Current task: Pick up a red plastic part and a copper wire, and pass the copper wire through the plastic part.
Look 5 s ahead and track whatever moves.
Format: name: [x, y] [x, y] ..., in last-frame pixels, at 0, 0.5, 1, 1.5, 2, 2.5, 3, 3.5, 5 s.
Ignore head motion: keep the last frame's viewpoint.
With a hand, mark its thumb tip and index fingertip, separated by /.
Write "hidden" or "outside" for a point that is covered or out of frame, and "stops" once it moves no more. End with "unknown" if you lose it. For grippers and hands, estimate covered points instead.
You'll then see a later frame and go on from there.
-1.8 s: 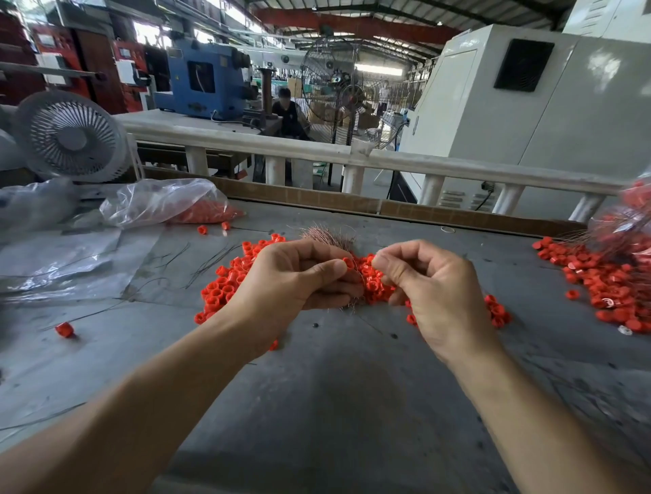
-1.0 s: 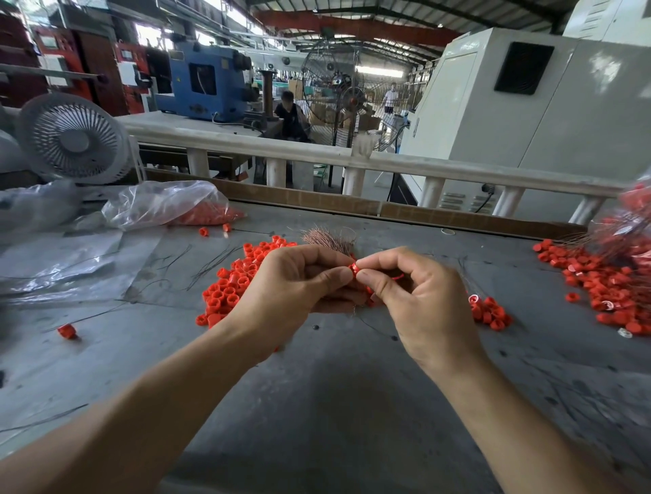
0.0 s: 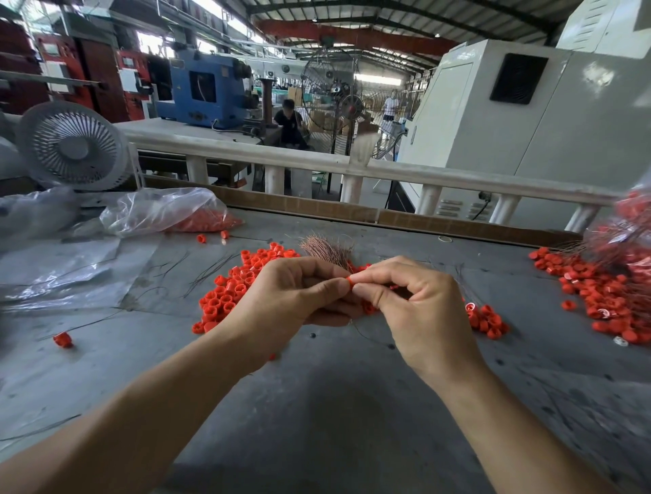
red plastic cap: [349, 282] [351, 282] [348, 275] [349, 271] [352, 266] [348, 267] [353, 272] [352, 276] [387, 266]
thin copper wire: [358, 330] [362, 334] [358, 330] [355, 329] hidden hidden hidden hidden [408, 256]
left hand: [345, 285]/[353, 286] [346, 281]/[354, 285] [344, 278]/[351, 280] [346, 277]/[352, 275] [350, 277]/[353, 265] [345, 279]/[349, 269] [346, 273]/[354, 278] [348, 273]/[357, 288] [326, 273]/[335, 280]
right hand: [356, 289]/[350, 283] [357, 287]/[352, 280] [353, 279]/[347, 273] [359, 278]/[351, 271] [362, 273]/[354, 264] [358, 278]/[347, 264] [348, 278]/[350, 270] [363, 284]/[353, 276] [381, 272]/[387, 264]

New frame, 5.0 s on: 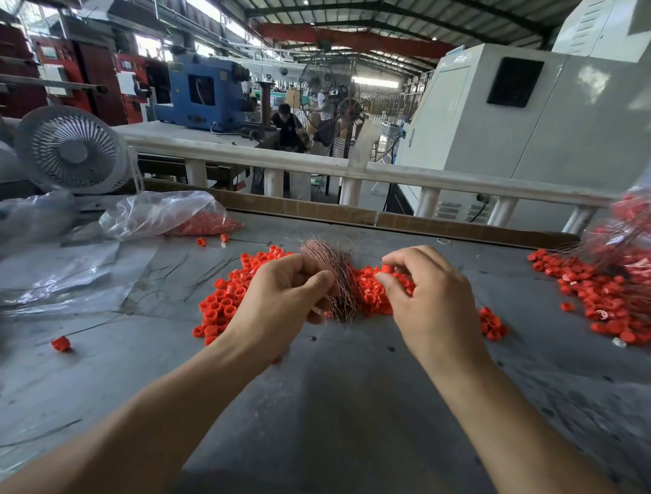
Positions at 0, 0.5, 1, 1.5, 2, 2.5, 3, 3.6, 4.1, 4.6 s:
red plastic cap: [387, 269] [453, 284] hidden hidden hidden hidden hidden hidden hidden hidden
thin copper wire: [407, 259] [452, 270] hidden hidden hidden hidden hidden hidden hidden hidden
red plastic cap: hidden hidden hidden hidden hidden hidden [297, 282] outside stops
thin copper wire: hidden hidden hidden hidden hidden hidden [346, 284] [342, 277] [339, 269] [367, 267]
left hand: [326, 276]/[334, 283] [328, 278]/[335, 287] [330, 282]/[335, 291] [311, 276]/[311, 288] [298, 290]/[296, 278] [288, 292]/[291, 276] [314, 286]/[318, 270] [341, 282]/[348, 280] [336, 265]/[335, 269] [367, 369]/[370, 346]
right hand: [381, 275]/[386, 267] [456, 289]/[439, 278] [465, 307]/[450, 298] [468, 298]/[454, 295] [381, 291]/[381, 288] [342, 304]/[351, 291] [359, 286]/[359, 294] [348, 280]/[337, 248] [348, 277]/[343, 269] [376, 268]/[371, 268]

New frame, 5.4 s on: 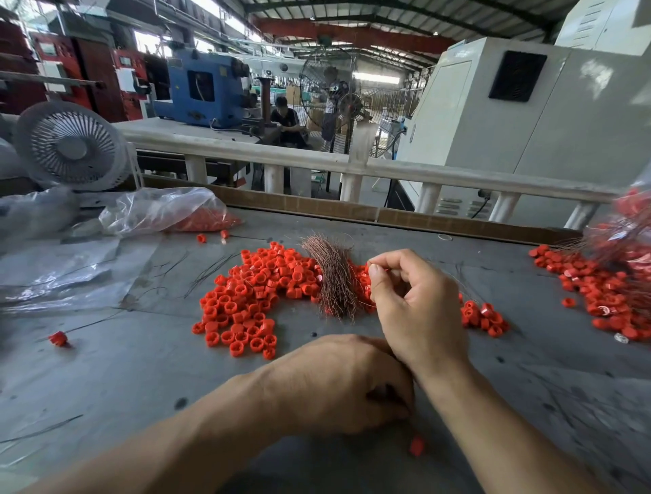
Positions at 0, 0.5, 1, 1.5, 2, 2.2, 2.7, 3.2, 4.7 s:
thin copper wire: [366, 265] [367, 268] [358, 273] [354, 274] [353, 271] [353, 270] [348, 275] [345, 276] [352, 280]
left hand: [404, 404]/[414, 399] [312, 292]/[319, 282] [313, 291]/[317, 274] [310, 288]/[310, 282] [323, 271]/[323, 262] [327, 276]/[330, 258] [334, 282]/[346, 261] [338, 282]/[337, 264] [333, 279]/[348, 268]
right hand: [375, 268]/[370, 267] [376, 271]/[371, 275] [366, 276]/[362, 282] [362, 278]/[358, 285] [363, 277]/[355, 273] [366, 274]/[355, 268] [355, 277]/[346, 273] [351, 279]/[347, 284] [362, 278]/[347, 272]

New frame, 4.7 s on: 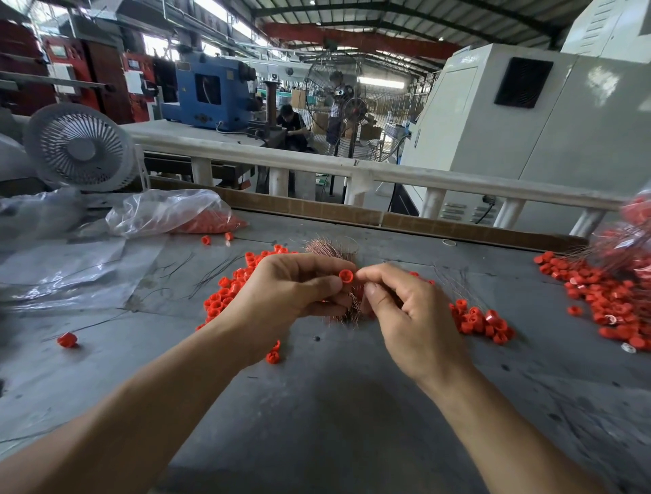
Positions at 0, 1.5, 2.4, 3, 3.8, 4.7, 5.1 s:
thin copper wire: [356, 285] [354, 311] [356, 313] [357, 320] stops
small red plastic insert: hidden hidden hidden [364, 276] [362, 272] [356, 269] [354, 268]
left hand: [337, 284]/[353, 273] [340, 278]/[351, 268] [343, 279]/[353, 270] [345, 280]/[356, 272] [347, 277]/[358, 270] stops
right hand: [366, 283]/[351, 278] [398, 310]/[401, 315] [394, 298]/[394, 308] [372, 273]/[364, 278] [370, 277]/[362, 268] [362, 275]/[361, 268] [363, 276]/[358, 265]

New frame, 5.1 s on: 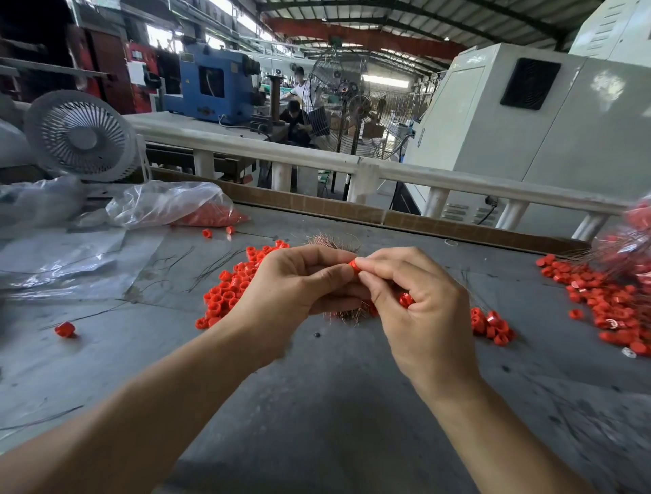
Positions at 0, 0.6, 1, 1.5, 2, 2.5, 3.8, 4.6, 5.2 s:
red plastic cap: [355, 265] [357, 264] [356, 265] [363, 269] [350, 267] [341, 285] [358, 290] hidden hidden
left hand: [351, 271]/[363, 266] [351, 273]/[361, 263] [355, 271]/[362, 272] [347, 269]/[362, 276] [346, 250]/[371, 292] [337, 250]/[346, 258] [287, 252]/[300, 273] [297, 256]/[297, 275] [291, 275]/[285, 260]
right hand: [365, 273]/[360, 262] [363, 274]/[359, 261] [355, 274]/[358, 265] [369, 272]/[366, 271] [355, 267]/[356, 264] [329, 290]/[340, 275] [354, 297]/[348, 285] [467, 289]/[471, 303] [451, 282]/[452, 291]

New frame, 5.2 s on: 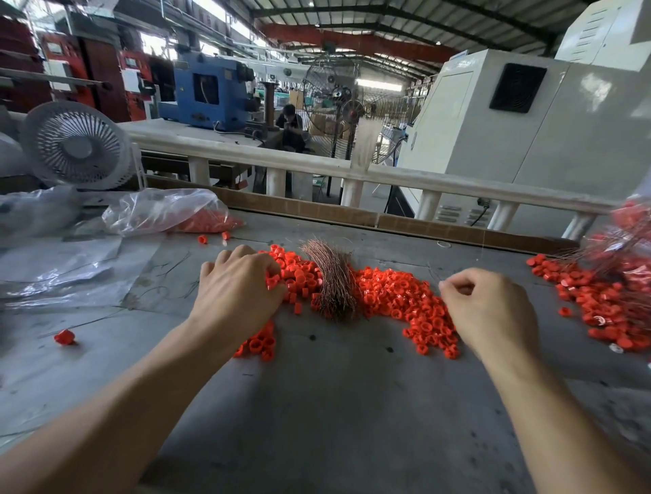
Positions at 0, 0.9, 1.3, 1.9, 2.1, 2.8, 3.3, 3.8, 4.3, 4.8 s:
red plastic cap: [298, 307] [298, 307] [308, 295] [325, 274] [330, 269] [339, 266] [340, 270] stops
left hand: [286, 279]/[281, 265] [297, 290]/[305, 281] [307, 308]/[308, 302] [336, 286]/[342, 273] [337, 283]/[346, 263] [334, 278]/[348, 254] [332, 281]/[347, 261] [333, 284]/[350, 267] stops
right hand: [443, 282]/[444, 291] [348, 298]/[348, 299] [346, 276]/[343, 277] [362, 275]/[352, 266] [359, 274]/[349, 267] [356, 275]/[349, 271] [354, 279]/[350, 271] [353, 287]/[347, 279] [351, 288]/[345, 283] [353, 282]/[351, 280]

